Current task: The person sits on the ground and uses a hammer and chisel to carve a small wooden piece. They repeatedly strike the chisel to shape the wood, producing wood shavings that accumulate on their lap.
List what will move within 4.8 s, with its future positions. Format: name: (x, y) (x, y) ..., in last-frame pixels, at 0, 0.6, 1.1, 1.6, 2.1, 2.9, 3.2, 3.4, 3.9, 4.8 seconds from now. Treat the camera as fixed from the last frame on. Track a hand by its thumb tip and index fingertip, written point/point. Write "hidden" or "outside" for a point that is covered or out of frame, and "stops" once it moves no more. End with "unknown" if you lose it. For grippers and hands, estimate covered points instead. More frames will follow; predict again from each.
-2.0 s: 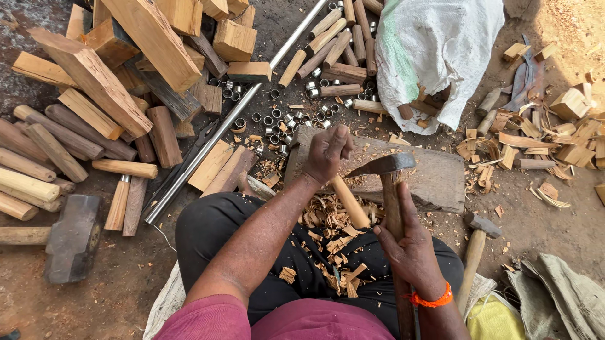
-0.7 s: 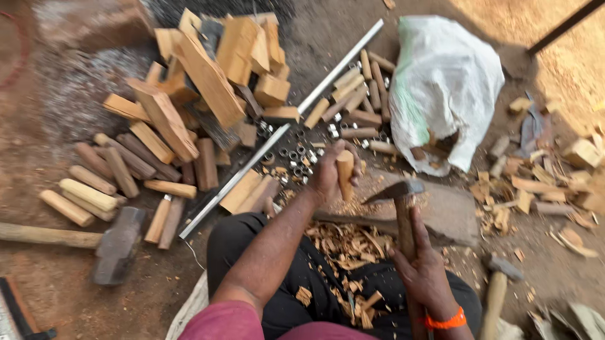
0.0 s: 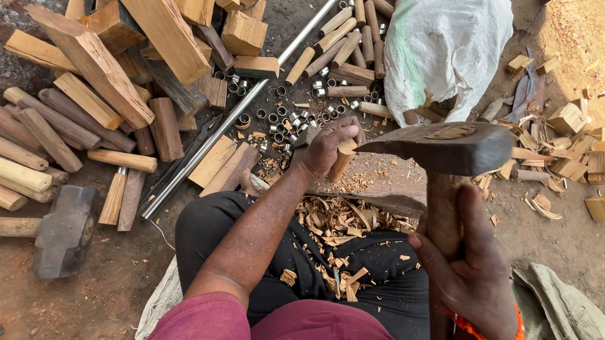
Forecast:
adze with curved steel head and wooden handle: (446, 212) (399, 193) (381, 197) (453, 214) (451, 227) (447, 213) (401, 195) (467, 224) (433, 215) (439, 212)
right hand: (413, 239)/(465, 185) (389, 232)/(419, 173) (375, 234)/(391, 178) (420, 249)/(476, 191) (417, 259)/(476, 203) (417, 252)/(477, 193) (386, 237)/(419, 179) (425, 258)/(499, 203) (411, 256)/(451, 202) (409, 246)/(468, 189)

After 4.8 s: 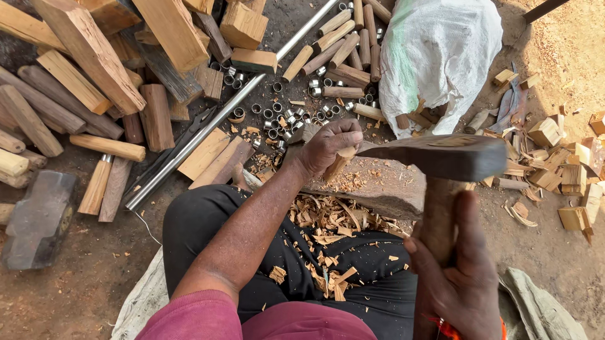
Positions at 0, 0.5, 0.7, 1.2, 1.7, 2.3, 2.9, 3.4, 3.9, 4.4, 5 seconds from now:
adze with curved steel head and wooden handle: (441, 215) (441, 217) (369, 200) (371, 200) (378, 207) (434, 212) (400, 192) (408, 191) (384, 201) (424, 199) (436, 217)
left hand: (357, 137)/(353, 146) (359, 139)/(354, 147) (359, 134)/(352, 144) (360, 136)/(349, 141) (351, 116)/(354, 138) (357, 128)/(354, 146) (356, 124)/(354, 141) (358, 123)/(356, 140) (359, 125)/(359, 141) stops
right hand: (410, 247)/(468, 194) (410, 245)/(468, 189) (362, 237)/(377, 182) (361, 235)/(377, 180) (368, 235)/(387, 186) (403, 241)/(449, 184) (387, 226)/(417, 166) (388, 226)/(421, 171) (371, 235)/(392, 184) (401, 233)/(440, 179) (410, 243)/(463, 193)

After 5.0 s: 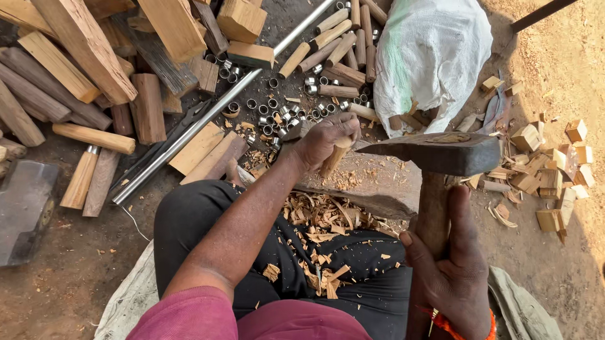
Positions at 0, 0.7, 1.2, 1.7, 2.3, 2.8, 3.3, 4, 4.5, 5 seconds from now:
adze with curved steel head and wooden handle: (435, 212) (367, 195) (367, 197) (429, 209) (391, 189) (391, 188) (375, 197) (365, 203) stops
short light-brown wooden handle piece: (337, 157) (336, 152) (334, 153) (332, 157) (333, 153) (331, 154) (335, 146) (331, 149) (329, 151) (356, 151)
left hand: (357, 123)/(354, 140) (359, 120)/(353, 134) (354, 112)/(350, 131) (355, 120)/(350, 139) (356, 119)/(351, 140) (353, 114)/(349, 134) (336, 96)/(343, 126) (337, 97)/(346, 130) (333, 93)/(342, 127) (356, 155)/(354, 144)
right hand: (408, 238)/(462, 190) (360, 227)/(376, 174) (361, 226)/(377, 176) (404, 239)/(455, 188) (393, 228)/(430, 171) (376, 223)/(406, 166) (365, 227)/(387, 183) (354, 230)/(376, 186) stops

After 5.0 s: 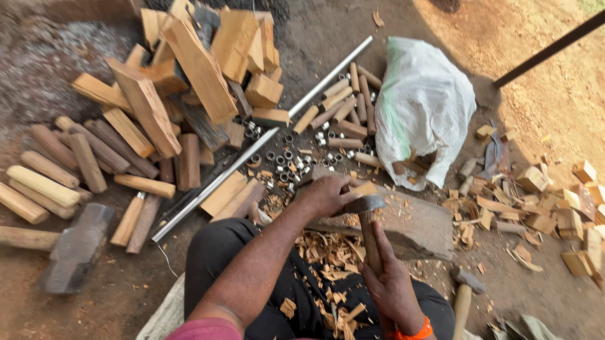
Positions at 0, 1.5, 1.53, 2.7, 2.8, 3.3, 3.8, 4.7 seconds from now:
adze with curved steel head and wooden handle: (370, 236) (370, 233) (370, 233) (367, 220) (374, 227) (375, 221) (369, 216) (379, 218)
short light-brown wooden handle piece: (359, 192) (322, 169) (322, 169) (326, 180) (323, 176) (324, 175) (323, 178) (323, 180)
left hand: (359, 194)/(358, 186) (330, 134)/(330, 151) (331, 136)/(330, 153) (342, 151)/(333, 164) (332, 137)/(331, 164) (337, 149)/(328, 160) (338, 153)/(330, 163) (337, 152)/(330, 168)
right hand: (360, 265)/(378, 221) (359, 260)/(378, 216) (359, 260)/(378, 215) (359, 248)/(372, 201) (364, 255)/(383, 213) (367, 258)/(382, 209) (361, 254)/(374, 204) (367, 251)/(384, 202)

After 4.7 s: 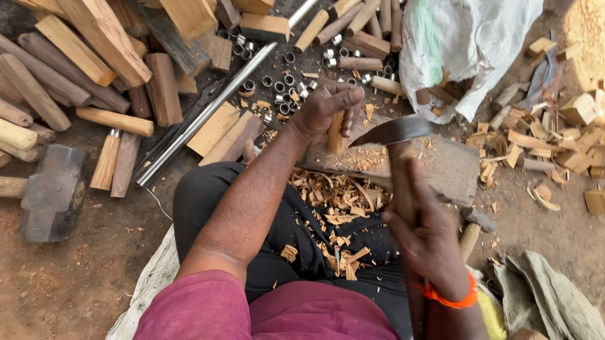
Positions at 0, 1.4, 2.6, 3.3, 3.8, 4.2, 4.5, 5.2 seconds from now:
adze with curved steel head and wooden handle: (404, 179) (403, 177) (380, 182) (413, 180) (403, 182) (411, 180) (395, 179) (370, 183)
left hand: (357, 95)/(346, 114) (350, 96)/(342, 119) (355, 101)/(348, 119) (351, 98)/(342, 122) (347, 89)/(343, 113) (352, 92)/(345, 113) (351, 91)/(344, 112) (345, 89)/(342, 117)
right hand: (386, 216)/(413, 160) (386, 218)/(414, 162) (380, 216)/(403, 159) (394, 218)/(430, 159) (389, 221)/(417, 164) (393, 215)/(428, 157) (382, 217)/(407, 160) (362, 217)/(378, 163)

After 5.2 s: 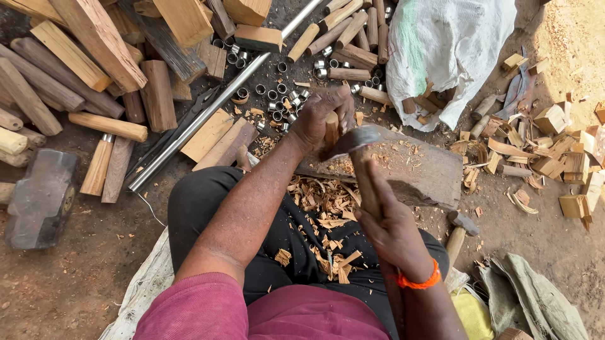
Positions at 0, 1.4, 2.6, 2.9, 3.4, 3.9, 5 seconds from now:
adze with curved steel head and wooden handle: (367, 182) (389, 184) (400, 183) (397, 182) (432, 183) (427, 176) (421, 182)
short light-brown wooden handle piece: (332, 131) (329, 124) (350, 134) (349, 138) (341, 130) stops
left hand: (343, 90)/(338, 117) (319, 66)/(331, 96) (360, 113)/(371, 104) (353, 97)/(373, 119) (352, 97)/(358, 119) stops
right hand: (358, 216)/(376, 162) (373, 215)/(395, 165) (382, 208)/(413, 166) (380, 208)/(411, 166) (406, 222)/(450, 171) (400, 214)/(450, 163) (396, 215)/(440, 161)

